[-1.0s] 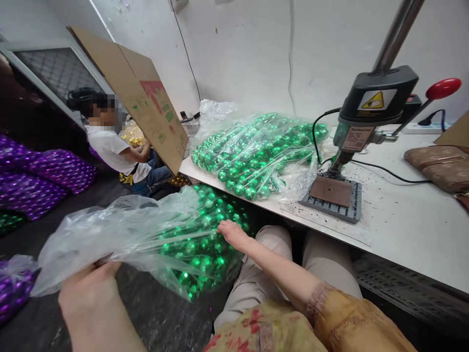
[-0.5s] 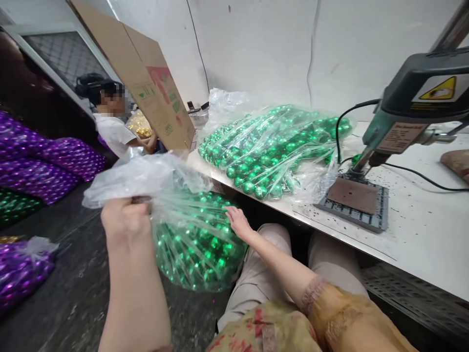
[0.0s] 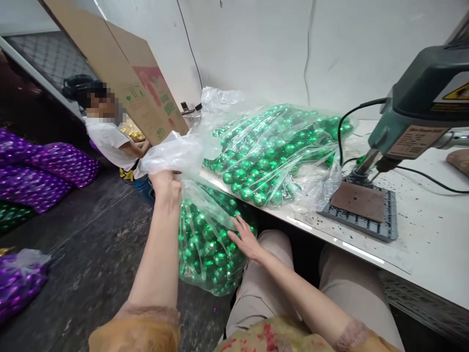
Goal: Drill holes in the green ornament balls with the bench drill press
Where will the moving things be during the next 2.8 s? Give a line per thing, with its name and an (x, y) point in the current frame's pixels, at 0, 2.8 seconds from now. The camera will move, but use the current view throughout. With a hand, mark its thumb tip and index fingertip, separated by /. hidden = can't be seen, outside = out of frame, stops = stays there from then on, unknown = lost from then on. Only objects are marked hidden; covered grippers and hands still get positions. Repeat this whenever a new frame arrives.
large clear bag of green balls: (205, 230) (188, 217)
left hand: (176, 153)/(172, 154) (229, 182)/(228, 179)
right hand: (229, 234)/(231, 217) (248, 272)/(250, 266)

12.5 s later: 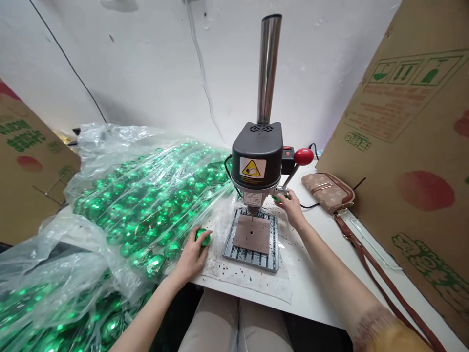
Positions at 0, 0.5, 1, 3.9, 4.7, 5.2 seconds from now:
green ornament ball: (279, 198) (259, 257) (207, 235) (214, 220) stops
yellow ribbon tie: hidden hidden hidden (292, 330) outside outside
left hand: (205, 243)/(211, 232) (214, 249)/(210, 233) (206, 242)/(205, 223) (288, 344)/(286, 320) outside/(332, 344) outside/(319, 350)
right hand: (279, 193)/(280, 189) (252, 271)/(269, 255) (198, 245)/(206, 228) unknown

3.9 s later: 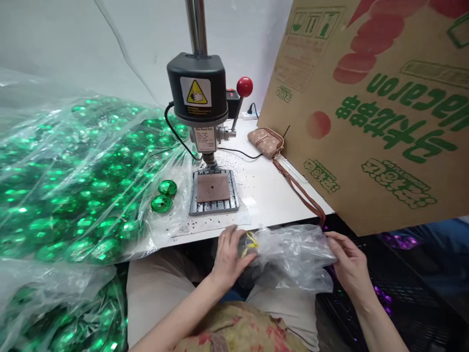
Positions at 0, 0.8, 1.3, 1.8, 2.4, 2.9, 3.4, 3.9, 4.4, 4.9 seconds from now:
crumpled clear plastic bag: (289, 256) (290, 255) (283, 255) (278, 260) (270, 263) (268, 256) (259, 248) (262, 253) (261, 251) (259, 249)
yellow ribbon tie: (252, 242) (280, 255) (271, 253) (275, 253) (266, 240) (265, 248) (240, 226) (250, 230) stops
left hand: (250, 252)/(247, 238) (271, 260)/(276, 238) (272, 254)/(269, 245) (269, 255)/(267, 248) (266, 246)/(264, 232) (268, 250)/(265, 250) (242, 232)/(239, 226) (250, 232)/(244, 225) (251, 232)/(247, 228) (247, 231)/(243, 226)

